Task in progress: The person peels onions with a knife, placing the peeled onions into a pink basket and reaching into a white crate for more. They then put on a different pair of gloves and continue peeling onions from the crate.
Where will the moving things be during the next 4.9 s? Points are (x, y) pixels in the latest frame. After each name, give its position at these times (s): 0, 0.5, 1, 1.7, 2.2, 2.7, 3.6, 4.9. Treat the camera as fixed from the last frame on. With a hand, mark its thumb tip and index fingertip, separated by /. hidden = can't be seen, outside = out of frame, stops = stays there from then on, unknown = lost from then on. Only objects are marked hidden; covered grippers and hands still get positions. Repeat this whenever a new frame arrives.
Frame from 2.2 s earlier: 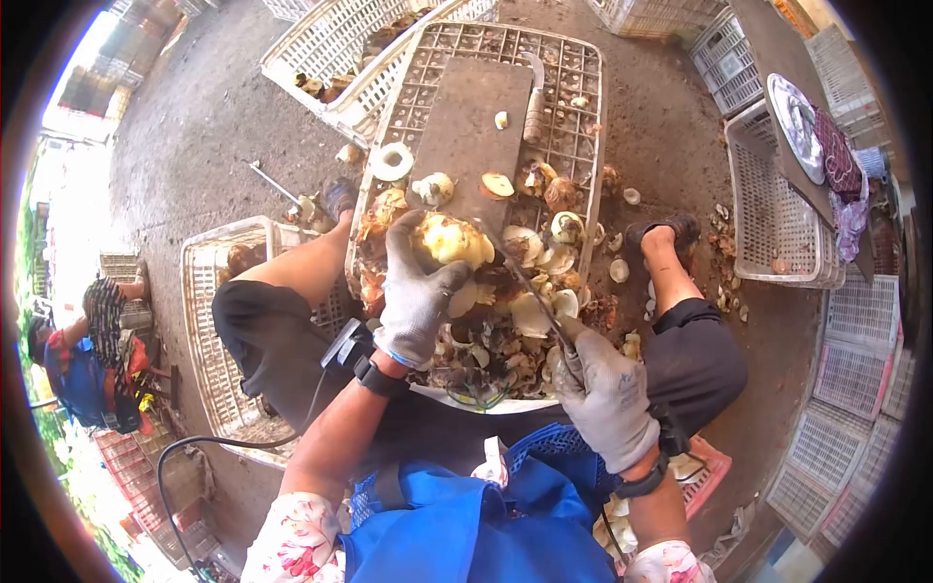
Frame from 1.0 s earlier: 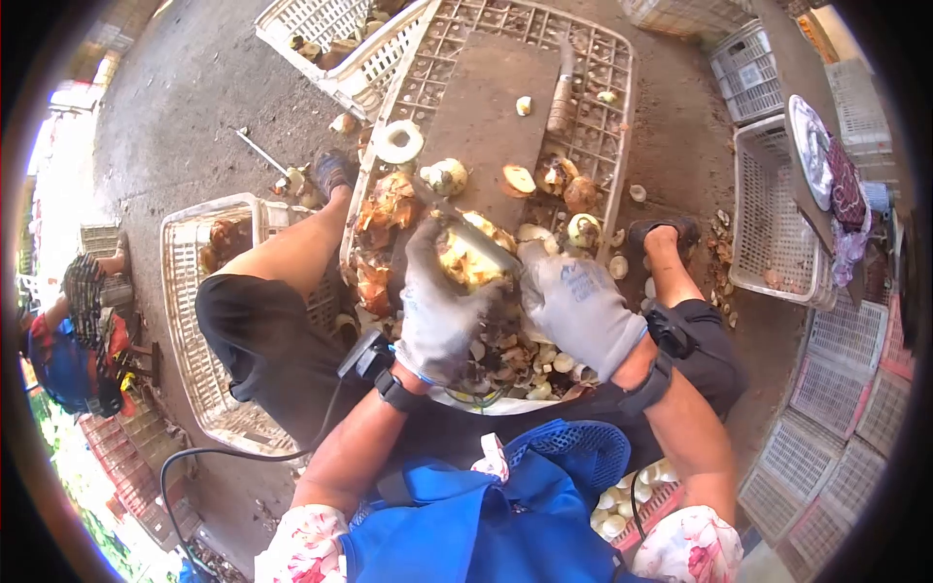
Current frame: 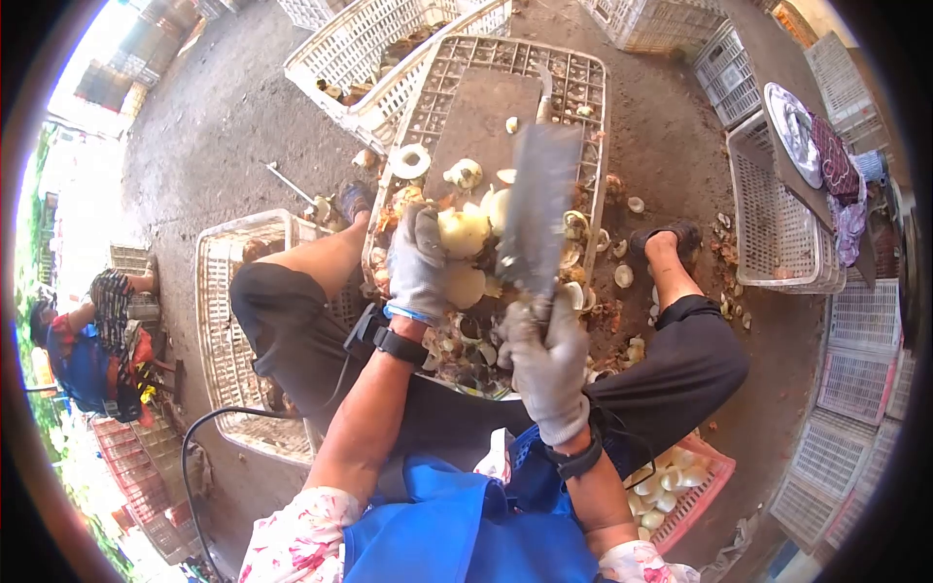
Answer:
metal cleaver: (538, 216) (477, 236) (465, 230) (487, 235) (495, 232) (517, 241) (768, 500) (476, 210)
pale yellow onion: (459, 232) (450, 230) (451, 230) (451, 229) (458, 230) (492, 207) (784, 467) hidden
left hand: (426, 212)/(435, 214) (430, 215)/(439, 210) (449, 250)/(448, 212) (426, 242)/(419, 218) (428, 239)/(428, 216) (462, 235)/(456, 225) (451, 282)/(441, 279) (268, 354)/(260, 345)
right hand: (515, 308)/(523, 296) (473, 307)/(480, 295) (466, 307)/(474, 289) (486, 301)/(493, 286) (497, 300)/(505, 300) (541, 281)/(540, 306) (715, 530)/(693, 542) (491, 275)/(507, 252)

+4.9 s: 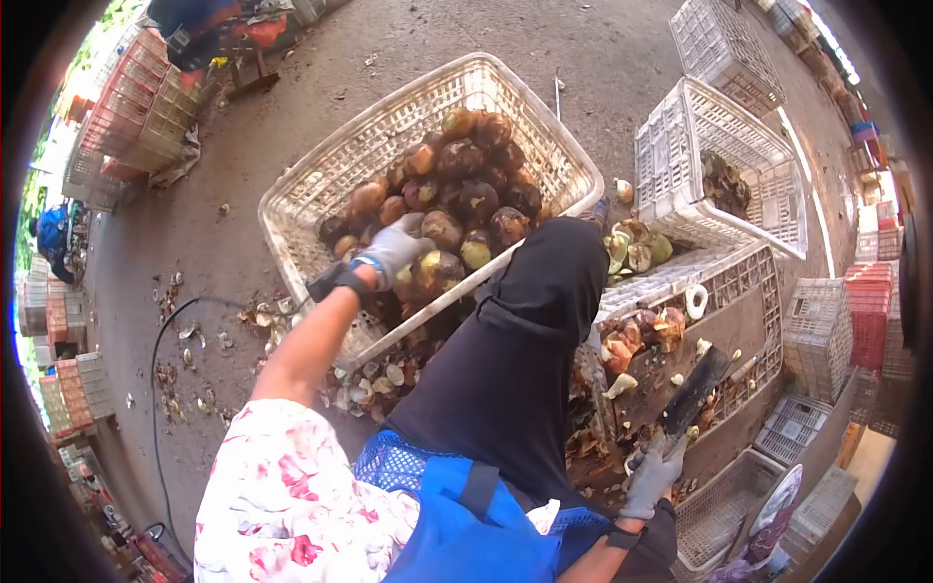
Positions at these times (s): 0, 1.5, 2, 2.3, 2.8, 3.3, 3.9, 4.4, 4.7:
metal cleaver: (692, 394) (702, 431) (662, 439) (678, 445) (664, 455) (658, 440) (687, 439) (706, 444) (694, 442)
round yellow-brown onion: (405, 262) (502, 153) (681, 408) (669, 406) (673, 405) (675, 406) (689, 401) (700, 405) (698, 403)
left hand: (428, 244)/(420, 218) (483, 174)/(516, 153) (671, 425)/(696, 380) (651, 431)/(680, 383) (659, 431)/(681, 378) (655, 426)/(686, 378) (669, 426)/(703, 376) (682, 431)/(711, 385) (677, 426)/(711, 383)
right hand: (661, 432)/(672, 425) (664, 452)/(684, 439) (624, 474)/(644, 455) (635, 486)/(656, 471) (632, 517)/(660, 498) (637, 511)/(658, 490) (651, 484)/(660, 475) (668, 494)/(686, 481) (660, 499)/(680, 484)

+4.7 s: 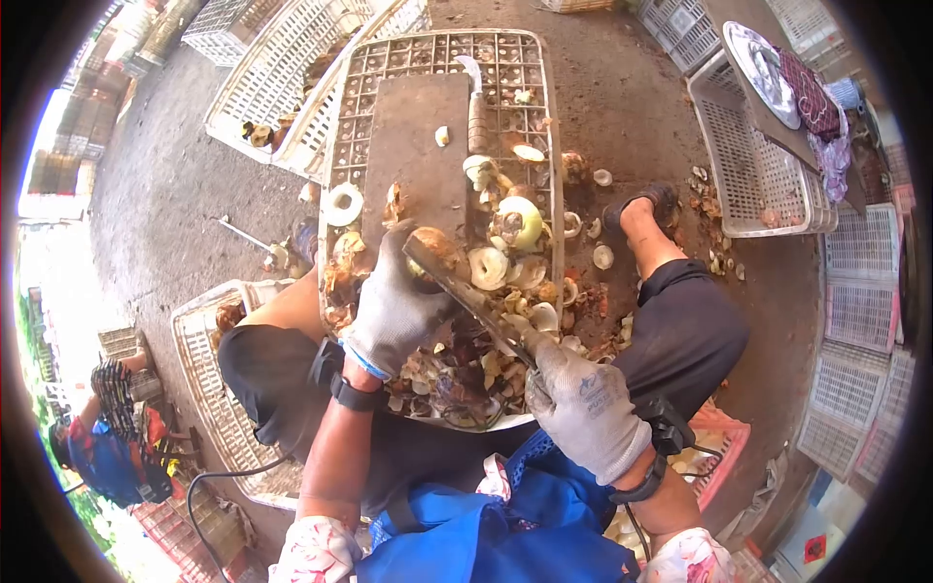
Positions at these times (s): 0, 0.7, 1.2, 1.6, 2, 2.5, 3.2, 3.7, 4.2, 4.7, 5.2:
metal cleaver: (464, 294) (425, 253) (432, 238) (466, 230) (479, 307) (436, 315) (418, 279) (432, 249) (472, 286) (447, 282) (440, 319)
round yellow-brown onion: (433, 254) (429, 253) (430, 259) (422, 277) (425, 293) (424, 284) (418, 281) (422, 285) (421, 278) (424, 269) (433, 271)
left hand: (451, 295)/(412, 224) (455, 290)/(416, 254) (452, 294)/(409, 246) (438, 320)/(391, 248) (414, 305)/(401, 252) (433, 318)/(398, 259) (434, 308)/(408, 261) (437, 311)/(394, 258) (411, 281)/(398, 255) (410, 277)/(393, 253) (415, 299)/(403, 254)
right hand: (530, 376)/(532, 331) (499, 336)/(504, 316) (487, 306)/(488, 271) (490, 303)/(497, 291) (511, 377)/(524, 364) (527, 386)/(516, 336) (506, 341)/(506, 317) (481, 297)/(484, 277) (490, 379)/(501, 360) (460, 367)/(469, 355) (452, 368)/(470, 347)

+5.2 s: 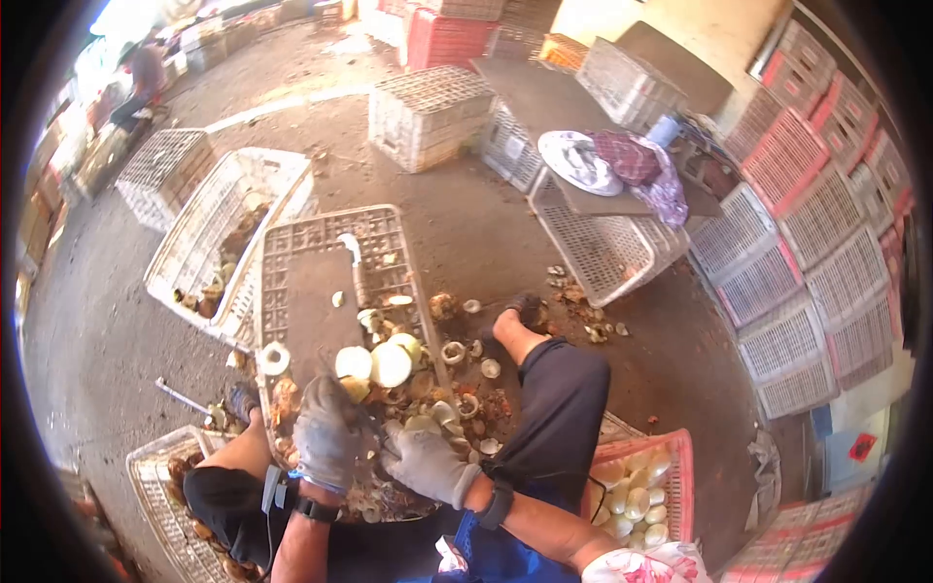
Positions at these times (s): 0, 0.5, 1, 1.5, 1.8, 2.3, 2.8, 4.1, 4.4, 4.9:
metal cleaver: (364, 423) (351, 397) (376, 395) (397, 388) (403, 366) (392, 413) (386, 421) (386, 427) (409, 411) (642, 436)
round yellow-brown onion: (351, 388) (338, 385) (354, 387) (406, 350) (424, 321) (394, 373) (388, 393) (355, 396) (400, 363) (564, 344)
left hand: (343, 411)/(329, 378) (325, 409)/(326, 386) (316, 406)/(302, 391) (308, 419)/(302, 410) (303, 420)/(300, 410) (337, 431)/(324, 412) (355, 440)/(339, 422) (334, 418)/(334, 406) (333, 411)/(331, 409) (514, 496)/(513, 483)
right hand: (382, 455)/(392, 440) (395, 457)/(390, 433) (401, 444)/(405, 446) (423, 415)/(436, 432) (427, 408)/(422, 413) (419, 446)/(431, 473) (408, 462)/(417, 467) (401, 462)/(405, 470) (441, 447)/(458, 463) (645, 498)/(626, 531)

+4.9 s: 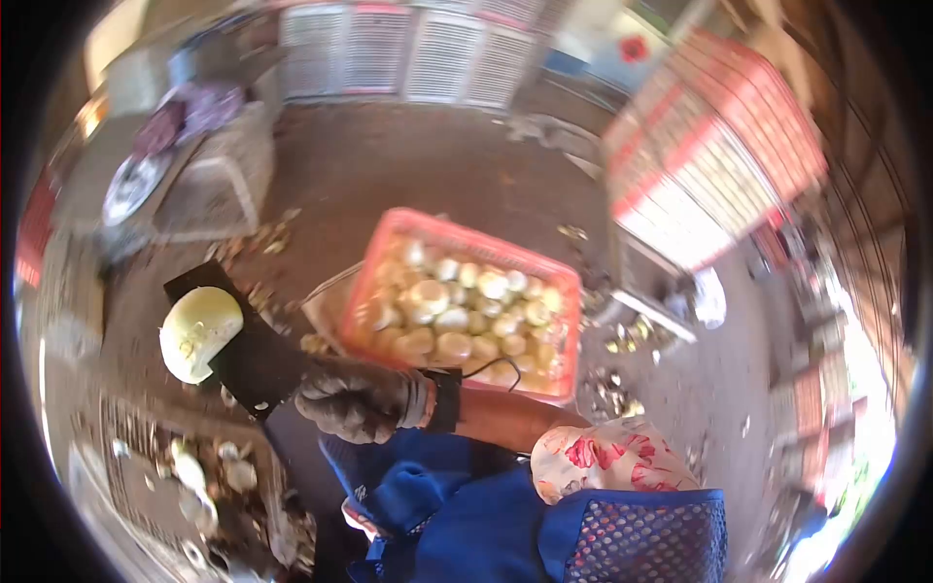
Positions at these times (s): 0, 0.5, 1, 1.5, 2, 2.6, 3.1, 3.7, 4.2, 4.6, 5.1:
metal cleaver: (241, 345) (518, 235) (528, 281) (112, 389) (141, 460) (101, 418) (113, 391) (113, 391) hidden hidden hidden
round yellow-brown onion: (200, 332) (496, 206) (487, 320) stops
grey work glove: hidden hidden hidden hidden hidden hidden hidden hidden hidden outside (393, 9)
left hand: (314, 449)/(306, 440) (294, 435)/(301, 422) (199, 495)/(210, 465) unknown
right hand: (302, 379)/(337, 412) (530, 279)/(532, 296) (539, 321)/(539, 316) (179, 407)/(133, 386) (177, 456)/(158, 455) (120, 413)/(126, 411) (174, 262)/(174, 283) (246, 138)/(248, 149) (283, 52)/(282, 56) (350, 9)/(342, 23) outside/(415, 2)

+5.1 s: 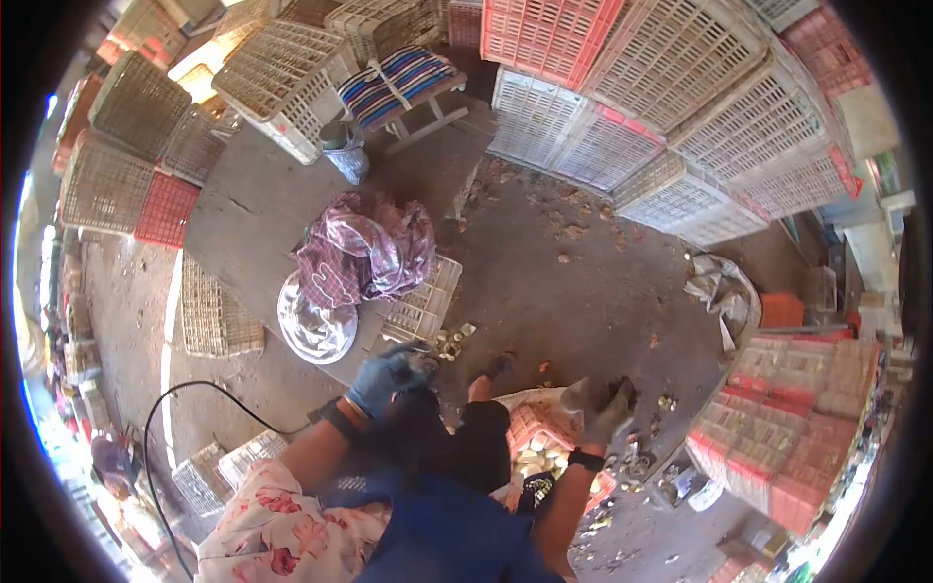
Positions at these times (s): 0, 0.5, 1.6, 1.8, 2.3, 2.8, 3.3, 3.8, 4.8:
grey work glove: (592, 398) (476, 175) hidden hidden hidden hidden hidden hidden hidden
white floral tote bag: (703, 493) (703, 493) (703, 493) (703, 493) (703, 493) (703, 493) (703, 493) (700, 502) (655, 567)
left hand: (407, 358)/(420, 348) (424, 349)/(425, 329) (736, 387)/(712, 392) (726, 402)/(710, 407) (714, 470)/(709, 470) (698, 490)/(696, 482) (703, 491)/(696, 481) (694, 479)/(691, 477) (686, 490)/(683, 490)
right hand: (627, 381)/(623, 382) (489, 175)/(489, 168) (727, 406)/(721, 405) (733, 419)/(731, 417) (714, 477)/(709, 476) (678, 507)/(676, 502) (696, 514)/(690, 517) (695, 519)/(694, 516) (691, 553)/(682, 554)

